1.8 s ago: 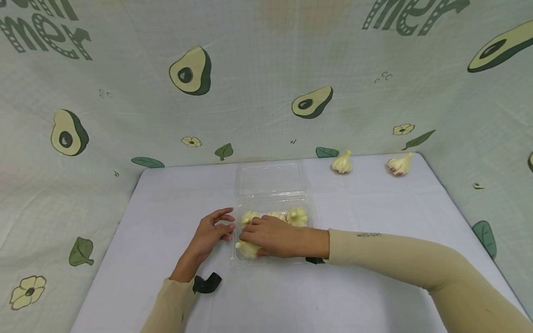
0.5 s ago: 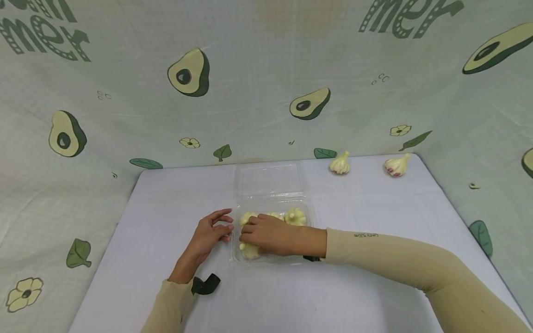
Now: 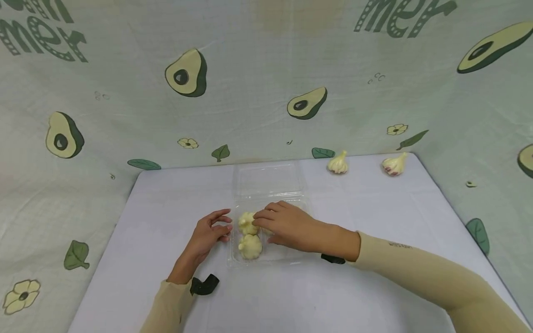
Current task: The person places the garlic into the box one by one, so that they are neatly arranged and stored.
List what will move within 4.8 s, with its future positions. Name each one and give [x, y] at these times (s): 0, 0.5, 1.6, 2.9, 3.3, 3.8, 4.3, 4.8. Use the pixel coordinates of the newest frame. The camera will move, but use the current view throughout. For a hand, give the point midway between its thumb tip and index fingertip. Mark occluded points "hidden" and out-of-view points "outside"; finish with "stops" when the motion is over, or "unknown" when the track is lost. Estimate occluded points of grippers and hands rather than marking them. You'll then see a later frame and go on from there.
white garlic bulb: [338, 164] [338, 164] [338, 164] [337, 163] [335, 164] [335, 170] [332, 178] [315, 194]
right hand: [262, 236] [312, 206] [356, 171] [344, 163] [341, 164] [342, 171] [338, 182] [317, 199]

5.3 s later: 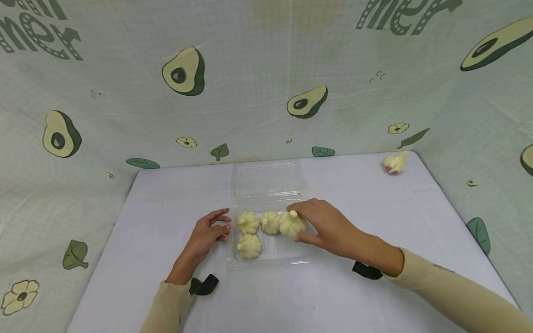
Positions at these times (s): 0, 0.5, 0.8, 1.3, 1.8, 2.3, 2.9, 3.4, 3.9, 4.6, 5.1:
white garlic bulb: [291, 224] [280, 240] [279, 241] [276, 245] stops
right hand: [293, 228] [282, 246] [279, 246] [277, 250] [276, 252] [275, 250] [279, 246] [294, 235] [340, 201] [397, 174] [408, 165]

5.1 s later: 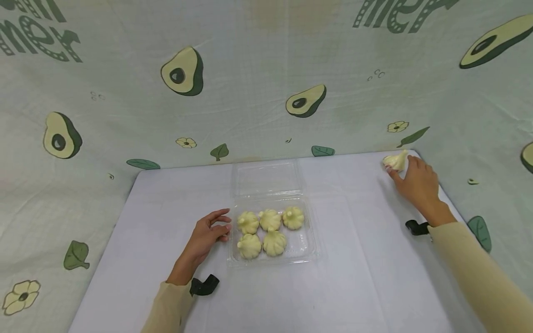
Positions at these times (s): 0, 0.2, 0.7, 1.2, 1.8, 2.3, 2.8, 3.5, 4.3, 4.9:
purple-streaked garlic bulb: [395, 162] [395, 161] [395, 160] [393, 161] [378, 165] [345, 176] [315, 204] [301, 237] [298, 241] [297, 241]
right hand: [407, 163] [406, 161] [404, 161] [403, 161] [385, 166] [353, 179] [320, 206] [303, 240] [299, 245] [299, 245]

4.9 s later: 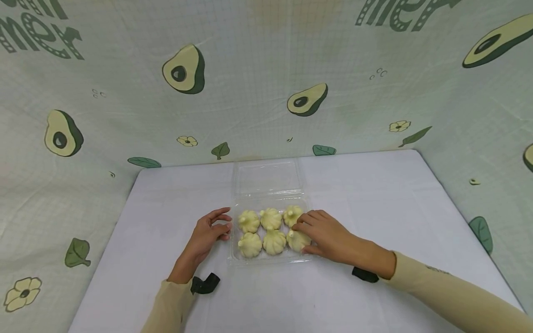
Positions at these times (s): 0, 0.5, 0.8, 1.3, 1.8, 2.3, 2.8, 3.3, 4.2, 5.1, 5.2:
right hand: [299, 244] [300, 244] [299, 244] [300, 244] [309, 224] [318, 196] [311, 191] [309, 192] stops

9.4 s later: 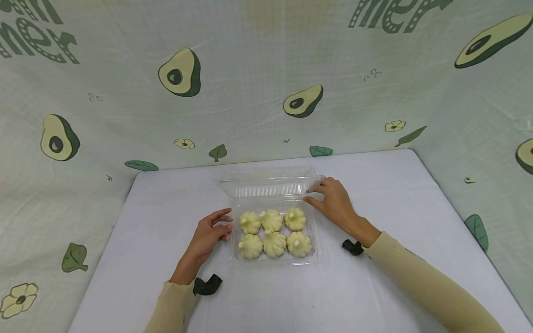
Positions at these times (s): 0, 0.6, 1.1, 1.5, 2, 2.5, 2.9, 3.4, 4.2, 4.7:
white garlic bulb: [251, 246] [251, 246] [251, 246] [251, 246] [251, 246] [251, 246] [251, 246] [251, 246] [254, 236] [257, 228]
white garlic bulb: [275, 244] [275, 244] [275, 244] [275, 244] [275, 244] [275, 244] [275, 244] [275, 244] [277, 235] [279, 226]
purple-streaked garlic bulb: [299, 244] [299, 244] [299, 244] [299, 244] [299, 244] [299, 244] [299, 244] [299, 244] [300, 234] [302, 225]
clear plastic clamshell box: [273, 230] [273, 230] [274, 230] [274, 230] [274, 229] [273, 229] [274, 229] [274, 229] [275, 221] [278, 213]
left hand: [230, 220] [227, 221] [228, 217] [227, 214] [227, 217] [227, 231] [230, 232] [231, 232] [233, 222] [236, 215]
right hand: [308, 199] [318, 199] [317, 197] [315, 199] [313, 201] [312, 202] [312, 203] [315, 203] [324, 230] [324, 236]

